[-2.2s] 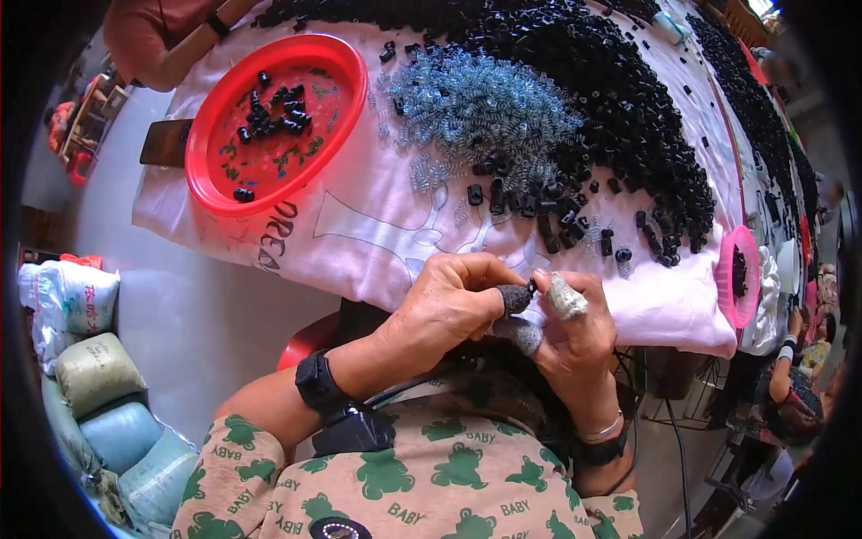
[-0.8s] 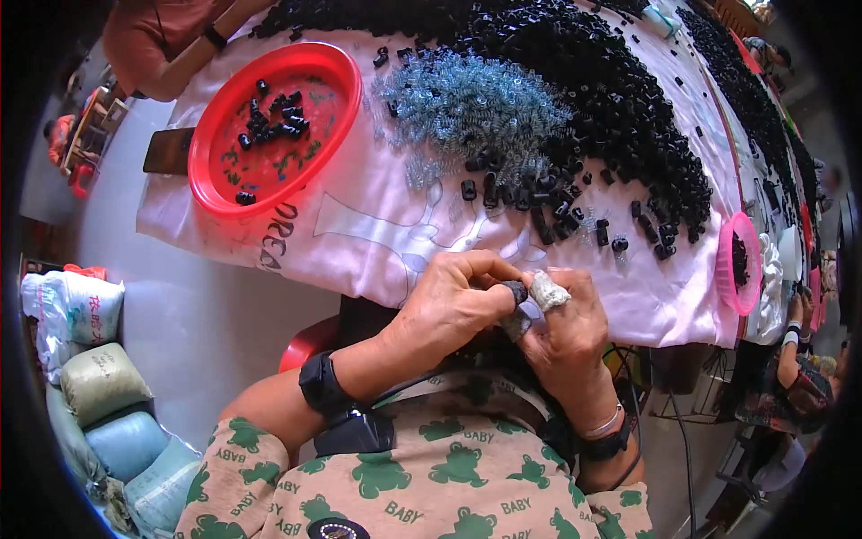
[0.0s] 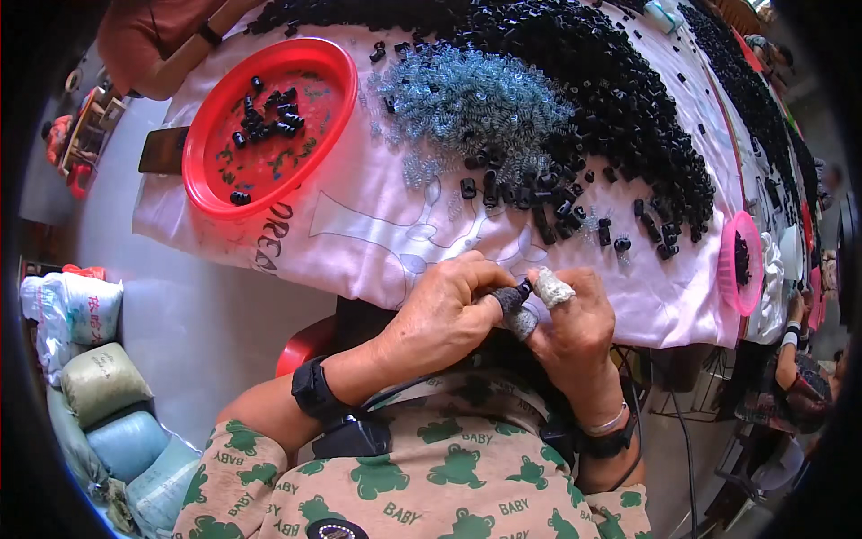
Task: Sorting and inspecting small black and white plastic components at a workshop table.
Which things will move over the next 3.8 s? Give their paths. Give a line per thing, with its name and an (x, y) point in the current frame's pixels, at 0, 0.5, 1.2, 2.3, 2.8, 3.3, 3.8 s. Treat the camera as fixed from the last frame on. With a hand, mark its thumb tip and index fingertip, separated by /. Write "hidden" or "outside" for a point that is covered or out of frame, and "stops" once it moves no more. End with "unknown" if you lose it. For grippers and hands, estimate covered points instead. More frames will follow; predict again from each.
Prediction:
black plastic component: (524, 288) (519, 290) (518, 293) (533, 302) (535, 306) (539, 300) (538, 279)
left hand: (493, 300)/(511, 293) (494, 303)/(502, 302) (494, 306)/(501, 301) (509, 288)/(524, 303) (513, 298)/(531, 311) (505, 272)/(522, 294) (513, 297)/(529, 284)
right hand: (535, 314)/(538, 273) (524, 317)/(529, 278) (523, 318)/(532, 297) (519, 314)/(543, 288) (514, 320)/(536, 283) (518, 315)/(547, 280) (528, 307)/(549, 263)

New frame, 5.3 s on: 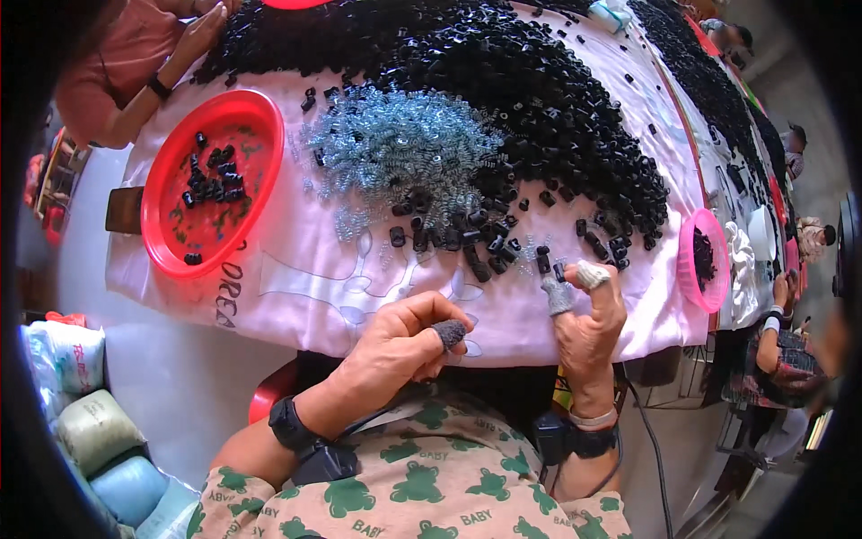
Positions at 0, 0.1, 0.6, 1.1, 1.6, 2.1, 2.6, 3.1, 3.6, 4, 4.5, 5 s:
black plastic socket piece: (559, 271) (550, 280) (484, 326) (493, 320) (477, 322) (462, 325) (440, 300) stops
left hand: (457, 325)/(465, 326) (459, 327)/(465, 327) (459, 327)/(473, 316) (455, 327)/(470, 317) (462, 333)/(477, 315) (457, 333)/(463, 323) (428, 312)/(438, 298) (435, 315)/(444, 303) stops
right hand: (552, 287)/(569, 275) (545, 298)/(560, 286) (488, 348)/(502, 325) (507, 338)/(516, 307) (494, 338)/(498, 309) (466, 349)/(469, 325) (579, 287)/(585, 271) (557, 222)/(550, 206) (605, 265)/(598, 249) (582, 260)/(559, 230) (580, 248)/(559, 219) (562, 257)/(553, 237)

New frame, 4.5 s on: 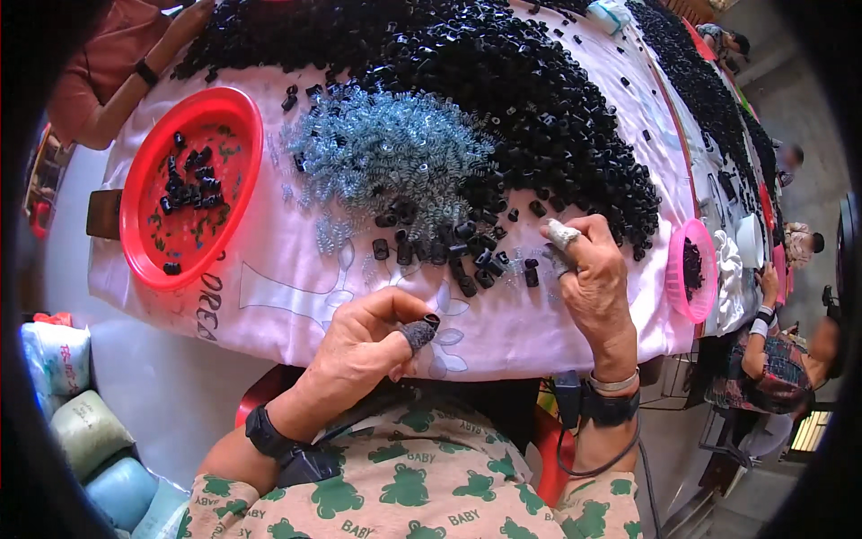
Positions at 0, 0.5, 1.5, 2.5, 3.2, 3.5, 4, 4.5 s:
black plastic socket piece: (431, 321) (433, 320) (439, 321) (423, 314) (379, 273) (415, 300) (442, 331) (438, 336)
left hand: (421, 330)/(430, 318) (425, 329)/(433, 319) (427, 335)/(436, 321) (409, 329)/(423, 314) (363, 287)/(374, 271) (394, 309)/(407, 293) (412, 347)/(437, 328) (414, 348)/(433, 329)
right hand: (570, 260)/(551, 230) (552, 269)/(544, 249) (559, 270)/(568, 251) (496, 317)/(496, 297) (441, 326)/(430, 313) (451, 325)/(454, 315) (487, 349)/(455, 316) (470, 358)/(450, 324)

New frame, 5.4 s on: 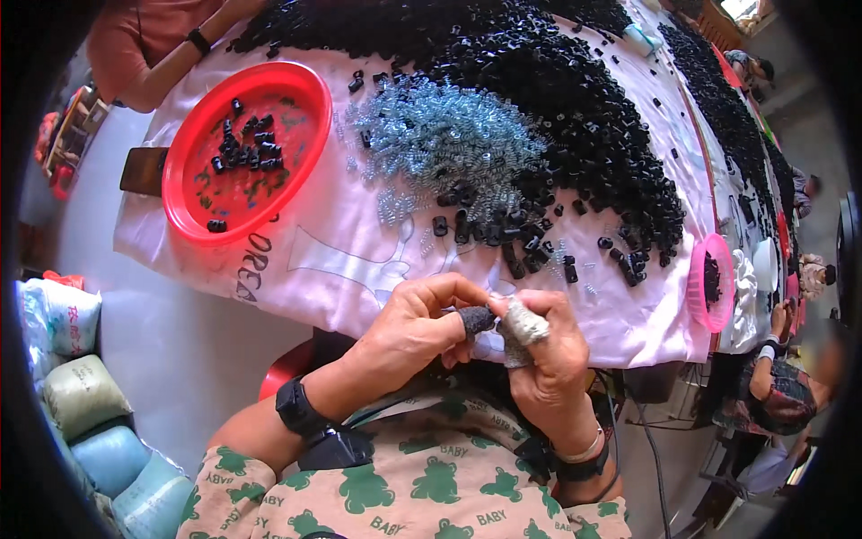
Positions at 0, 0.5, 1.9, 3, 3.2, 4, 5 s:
left hand: (476, 316)/(494, 310) (485, 310)/(495, 307) (483, 311)/(491, 308) (483, 315)/(492, 312) (484, 313)/(492, 312) (495, 327)/(503, 322) (488, 328)/(499, 325)
right hand: (510, 338)/(498, 297) (526, 338)/(512, 294) (580, 289)/(572, 256) (575, 222)/(578, 198) (573, 258)/(575, 233) (529, 320)/(522, 301) (516, 329)/(517, 307)

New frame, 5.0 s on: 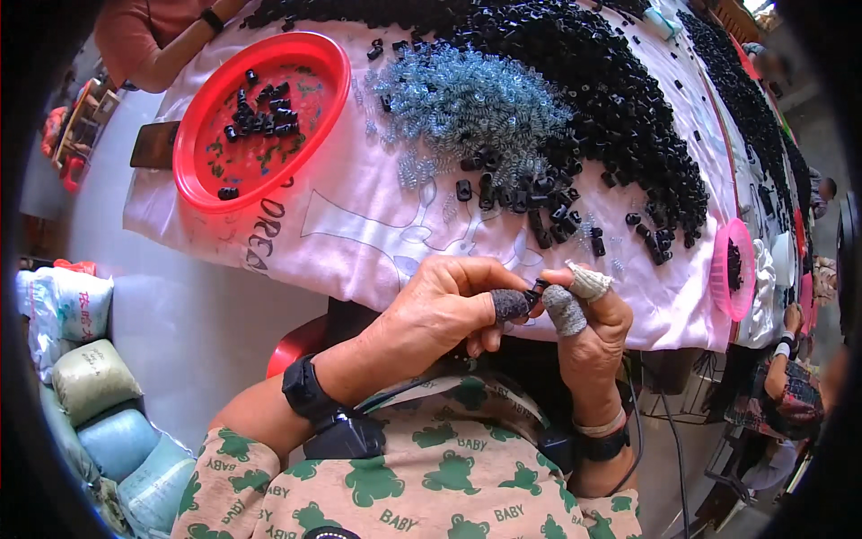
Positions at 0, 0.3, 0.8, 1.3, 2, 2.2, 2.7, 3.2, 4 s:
small black plastic cap: (540, 286) (544, 285) (536, 285) (532, 288) (531, 292) stops
left hand: (514, 300)/(525, 297) (521, 297)/(528, 299) (516, 297)/(523, 297) (516, 297)/(522, 298) (513, 306)/(525, 301) (508, 302)/(520, 299) (498, 314)/(513, 307) (495, 318)/(503, 316) (497, 316)/(510, 316)
right hand: (543, 303)/(545, 278) (551, 296)/(550, 274) (545, 306)/(546, 278) (509, 329)/(535, 282) (512, 319)/(530, 283) (510, 317)/(532, 277) (525, 315)/(539, 279) (511, 326)/(529, 288) (517, 320)/(534, 288)

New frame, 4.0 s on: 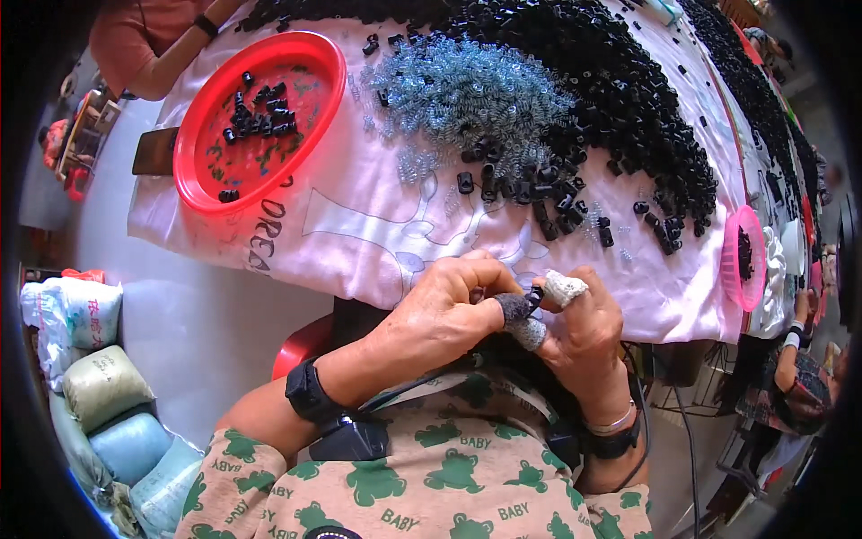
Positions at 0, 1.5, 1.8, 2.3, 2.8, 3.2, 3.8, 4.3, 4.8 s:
black plastic socket piece: (532, 298) hidden hidden hidden hidden (569, 269) (571, 252) hidden hidden
left hand: (502, 311)/(516, 310) (536, 297)/(535, 298) (531, 298)/(527, 296) (533, 292)/(531, 293) (547, 286)/(553, 287) (558, 268)/(560, 268) (556, 254)/(559, 248) (489, 209)/(487, 211) (498, 226)/(495, 228)
right hand: (523, 314)/(540, 281) (530, 304)/(557, 304) (522, 306)/(547, 296) (530, 301)/(557, 293) (526, 298)/(558, 292) (544, 278)/(567, 261) (547, 268)/(570, 227) (587, 255)/(595, 235) (587, 252)/(589, 239)

